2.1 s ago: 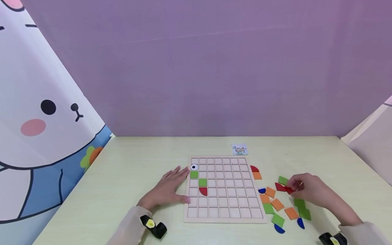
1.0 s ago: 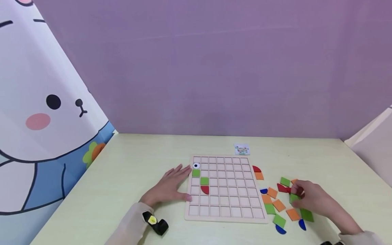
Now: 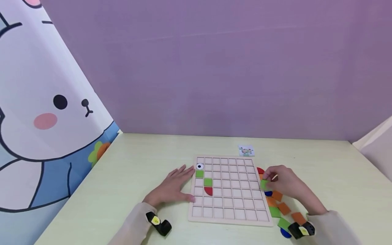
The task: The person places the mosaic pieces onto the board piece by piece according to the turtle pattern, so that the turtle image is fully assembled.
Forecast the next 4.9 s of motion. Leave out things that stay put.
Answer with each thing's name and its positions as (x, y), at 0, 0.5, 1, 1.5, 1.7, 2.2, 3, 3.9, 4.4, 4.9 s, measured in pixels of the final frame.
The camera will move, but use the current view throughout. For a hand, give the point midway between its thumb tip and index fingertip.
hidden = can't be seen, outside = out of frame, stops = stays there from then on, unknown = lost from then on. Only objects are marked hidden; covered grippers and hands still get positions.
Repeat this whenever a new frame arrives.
green square tile: (265, 184) (243, 178) (224, 173) (210, 173) stops
right hand: (264, 184) (242, 177) (224, 172) (209, 171) (207, 172) (206, 175) (206, 175) (221, 175) (244, 174) (258, 173)

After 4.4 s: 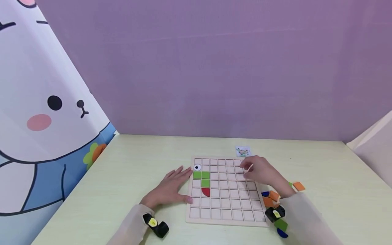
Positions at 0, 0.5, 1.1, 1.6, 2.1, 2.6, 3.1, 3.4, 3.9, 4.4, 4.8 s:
red quarter-circle tile: (257, 171) (257, 170) (257, 171) (258, 172) (258, 172) (243, 165) (224, 162) (216, 163) (207, 165) stops
right hand: (241, 173) (255, 172) (255, 172) (256, 176) (256, 173) (241, 166) (224, 162) (215, 162) (205, 165) stops

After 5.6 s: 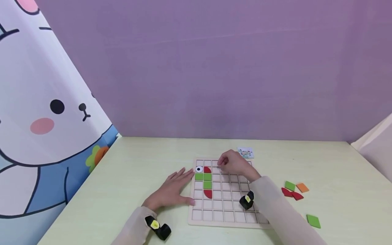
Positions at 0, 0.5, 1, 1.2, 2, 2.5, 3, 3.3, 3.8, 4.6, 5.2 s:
red quarter-circle tile: (287, 193) (287, 193) (287, 193) (287, 193) (287, 193) (287, 193) (287, 193) (287, 193) (284, 192) (281, 191) (263, 178)
right hand: (219, 168) (234, 169) (248, 176) (255, 179) (268, 183) (269, 187) (274, 190) (282, 193) (282, 195) (279, 193) (259, 179)

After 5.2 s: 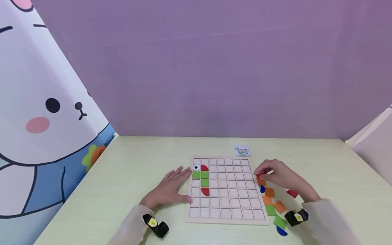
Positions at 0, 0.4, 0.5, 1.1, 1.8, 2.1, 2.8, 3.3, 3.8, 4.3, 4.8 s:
red quarter-circle tile: (260, 176) (243, 172) (240, 172) (220, 172) (214, 175) stops
right hand: (255, 176) (241, 172) (238, 172) (219, 170) (212, 174) (211, 174) (212, 175) (224, 174) (242, 178) (260, 185) (268, 193)

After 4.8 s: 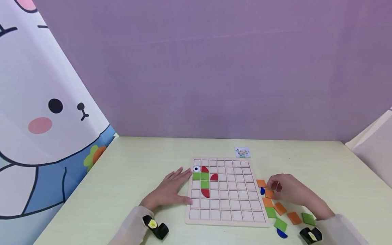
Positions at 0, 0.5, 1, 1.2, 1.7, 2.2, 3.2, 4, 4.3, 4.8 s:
orange square tile: (269, 194) (269, 194) (268, 193) (267, 191) (261, 186) (240, 183) (215, 183) stops
right hand: (268, 195) (268, 196) (268, 195) (267, 194) (259, 188) (239, 182) (215, 180) (214, 181) (213, 181) (217, 182)

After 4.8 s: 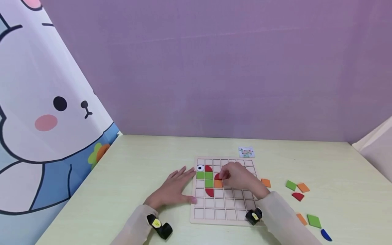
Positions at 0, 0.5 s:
right hand: (220, 182) (237, 180)

